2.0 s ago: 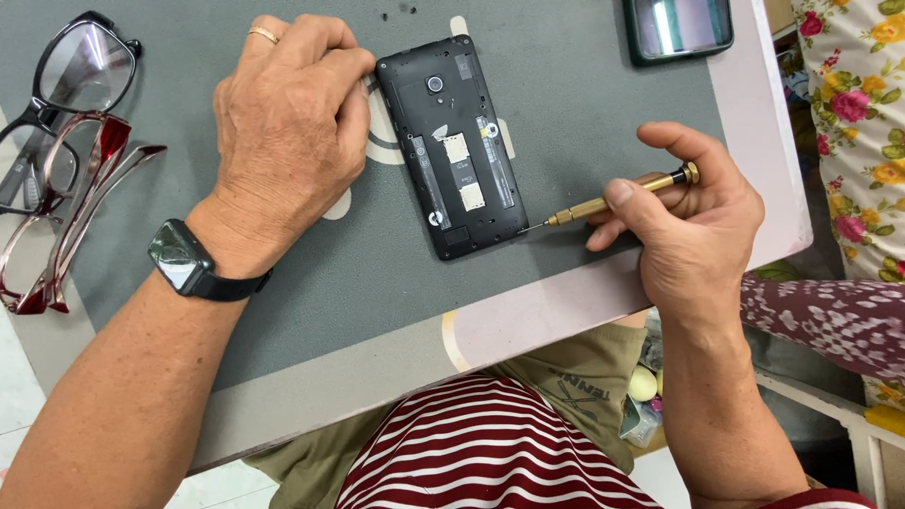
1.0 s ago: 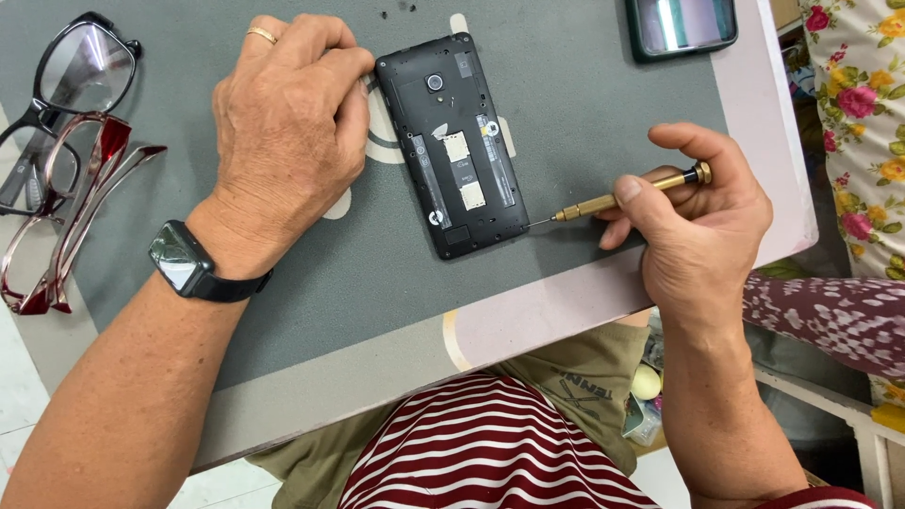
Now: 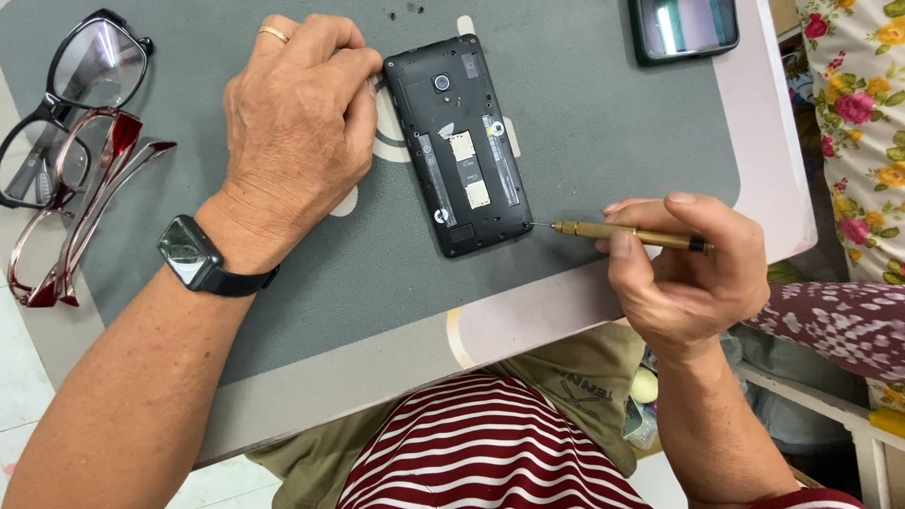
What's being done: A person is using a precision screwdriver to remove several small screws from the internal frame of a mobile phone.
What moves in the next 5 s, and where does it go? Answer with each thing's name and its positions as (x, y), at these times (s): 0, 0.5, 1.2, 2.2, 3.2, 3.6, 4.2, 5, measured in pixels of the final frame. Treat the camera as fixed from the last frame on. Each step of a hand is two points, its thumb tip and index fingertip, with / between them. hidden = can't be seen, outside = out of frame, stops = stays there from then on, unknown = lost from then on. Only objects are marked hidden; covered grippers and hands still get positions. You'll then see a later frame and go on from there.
gold precision screwdriver: (625, 235) (624, 239) (625, 213) (623, 212) (623, 221) (624, 224) (623, 233) (621, 240)
right hand: (627, 222)/(677, 203) (626, 235)/(682, 215) (628, 214)/(669, 157) (620, 213)/(661, 161) (622, 223)/(664, 194) (620, 225)/(667, 193) (625, 232)/(670, 202) (620, 241)/(666, 217)

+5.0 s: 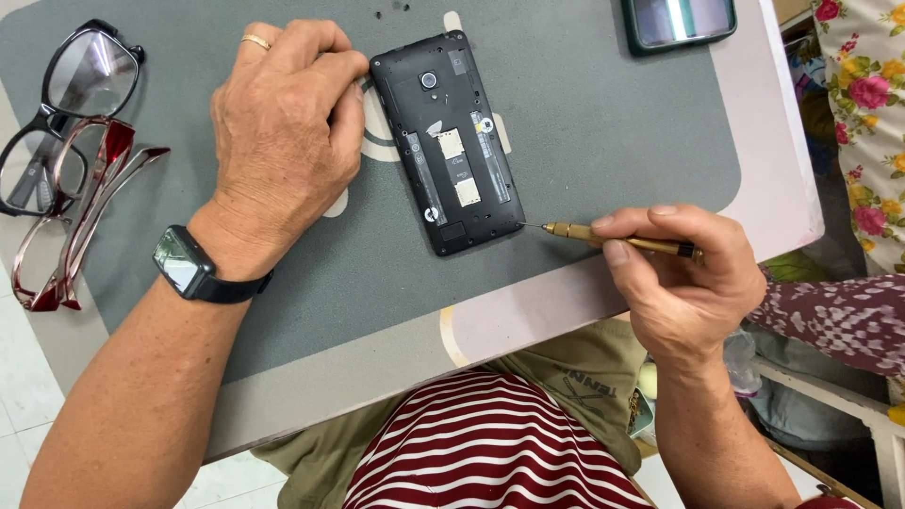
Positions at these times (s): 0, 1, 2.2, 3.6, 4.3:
gold precision screwdriver: (614, 238) (616, 237) (615, 237) (624, 145) (638, 160)
left hand: (344, 79)/(359, 79) (478, 205)/(481, 197) (492, 240)/(499, 225) (520, 207)/(521, 130) (539, 216)/(527, 134)
right hand: (614, 239)/(659, 214) (617, 237)/(666, 199) (616, 240)/(654, 216) (634, 145)/(671, 101) (648, 162)/(674, 129)

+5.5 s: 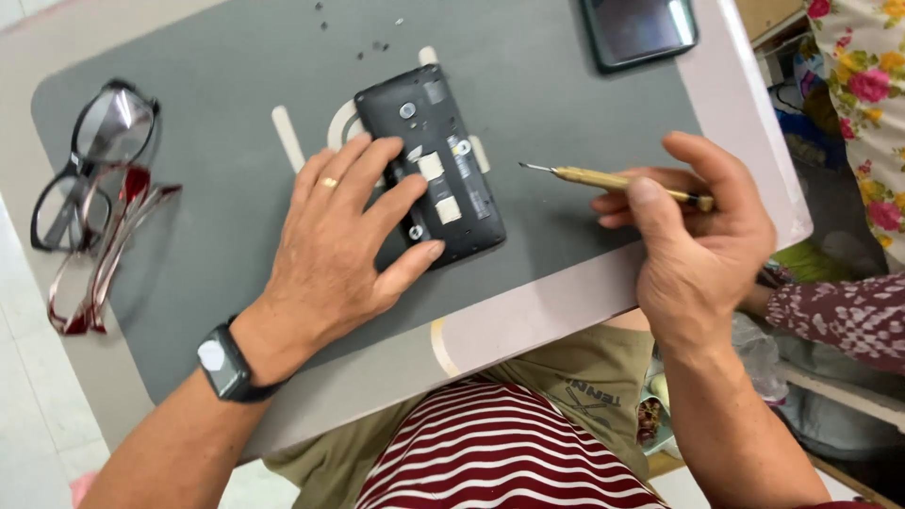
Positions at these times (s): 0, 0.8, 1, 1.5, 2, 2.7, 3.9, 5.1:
gold precision screwdriver: (618, 184) (600, 238) (597, 237) (594, 234) (590, 237) hidden (521, 217) (507, 228)
left hand: (436, 239)/(415, 188) (439, 256)/(415, 189) (437, 257)/(416, 188) (438, 257)/(416, 189) (435, 257)/(416, 189) (434, 258)/(412, 191) (431, 259)/(413, 189) (440, 268)/(443, 206)
right hand: (643, 178)/(669, 141) (628, 216)/(647, 182) (621, 211)/(640, 183) (619, 213)/(633, 182) (613, 215)/(626, 184) (523, 224)/(452, 216) (492, 221)/(459, 170) (533, 200)/(468, 173)

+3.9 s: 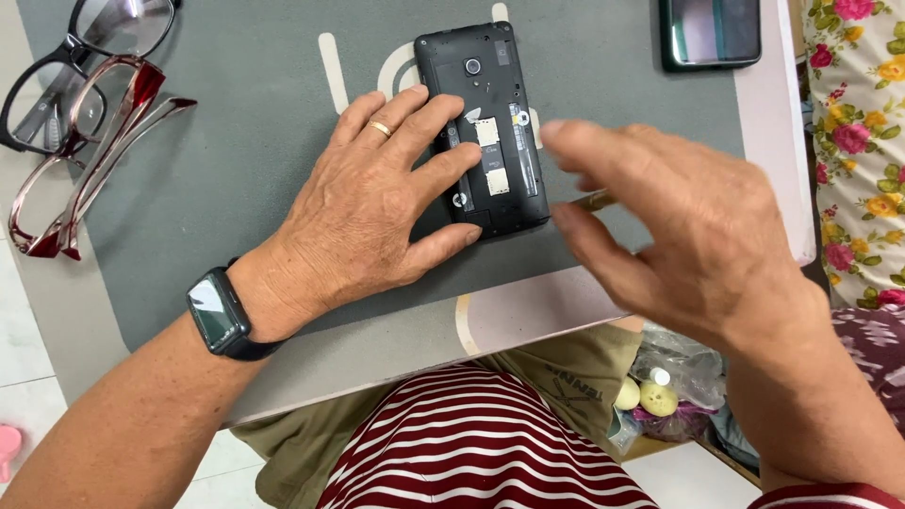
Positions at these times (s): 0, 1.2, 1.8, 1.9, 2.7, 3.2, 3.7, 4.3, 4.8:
gold precision screwdriver: (605, 197) (582, 207) (573, 210) (572, 210) (563, 212) (559, 211) (563, 214) (605, 192) (601, 200)
left hand: (471, 230)/(471, 152) (479, 241)/(499, 176) (484, 245)/(499, 174) (482, 246)/(498, 174) (480, 245)/(494, 176) (482, 248)/(494, 172) (474, 249)/(490, 170) (458, 256)/(481, 172) (459, 255)/(484, 173)
right hand: (565, 197)/(553, 136) (612, 182)/(555, 141) (607, 191)/(542, 157) (558, 180)/(553, 154) (584, 171)/(548, 180) (578, 195)/(531, 155) (580, 206)/(542, 181) (557, 173)/(568, 139) (563, 201)/(555, 161)

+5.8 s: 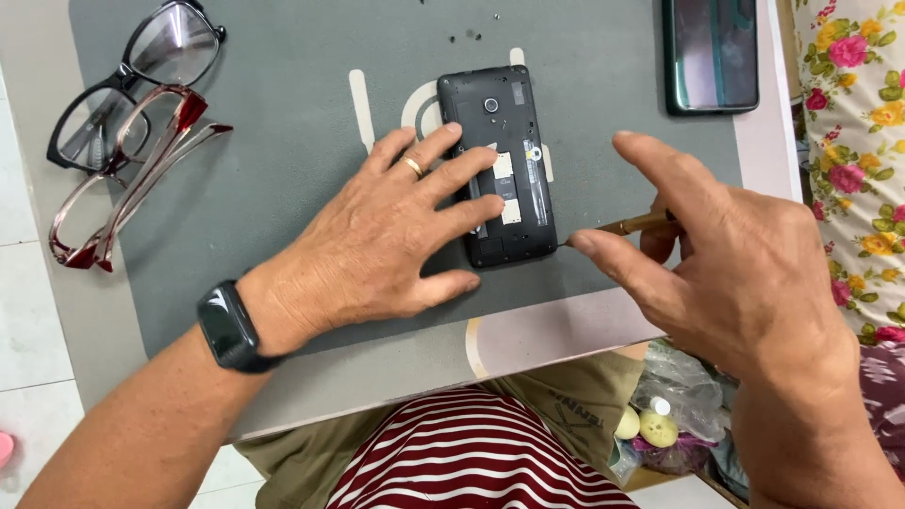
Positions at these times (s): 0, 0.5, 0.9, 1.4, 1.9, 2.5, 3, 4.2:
gold precision screwdriver: (629, 225) (602, 239) (616, 236) (579, 252) (580, 246) stops
left hand: (470, 282)/(495, 204) (496, 309)/(522, 226) (429, 136)/(410, 116) (393, 129)/(397, 185) (480, 252)/(480, 220) (487, 297)/(499, 227) (481, 302)/(500, 235) (478, 301)/(498, 235)
right hand: (584, 245)/(623, 137) (618, 203)/(604, 216) (621, 225)/(587, 184) (614, 257)/(560, 230) (597, 245)/(569, 213) (606, 257)/(560, 230) (602, 238)/(572, 229) (600, 213)/(573, 201)

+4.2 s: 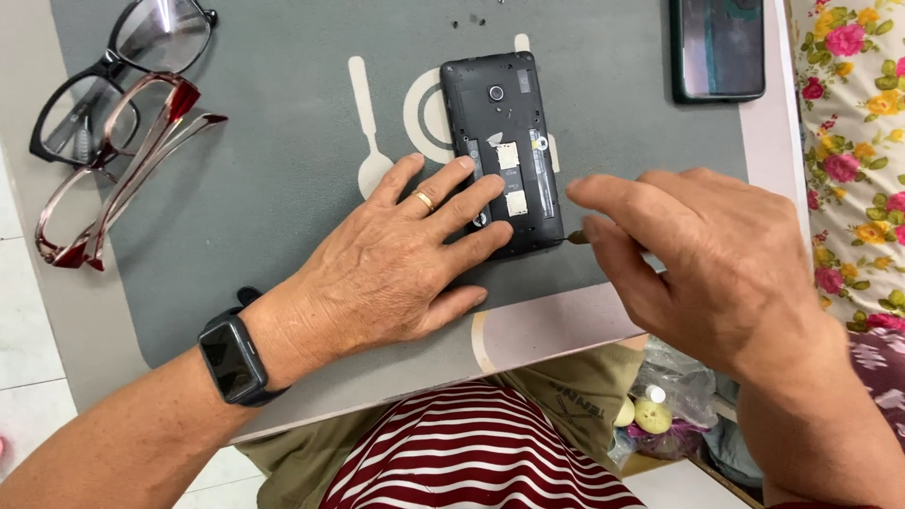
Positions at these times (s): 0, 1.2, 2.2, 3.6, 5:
gold precision screwdriver: (588, 236) (584, 242) (625, 237) (613, 238) (609, 241)
left hand: (482, 295)/(502, 227) (478, 296)/(500, 226) (468, 278)/(478, 230) (465, 293)/(486, 222) (461, 294)/(483, 220)
right hand: (608, 204)/(581, 192) (600, 239)/(575, 210) (607, 221)/(600, 197) (601, 240)/(591, 206) (576, 243)/(567, 199)

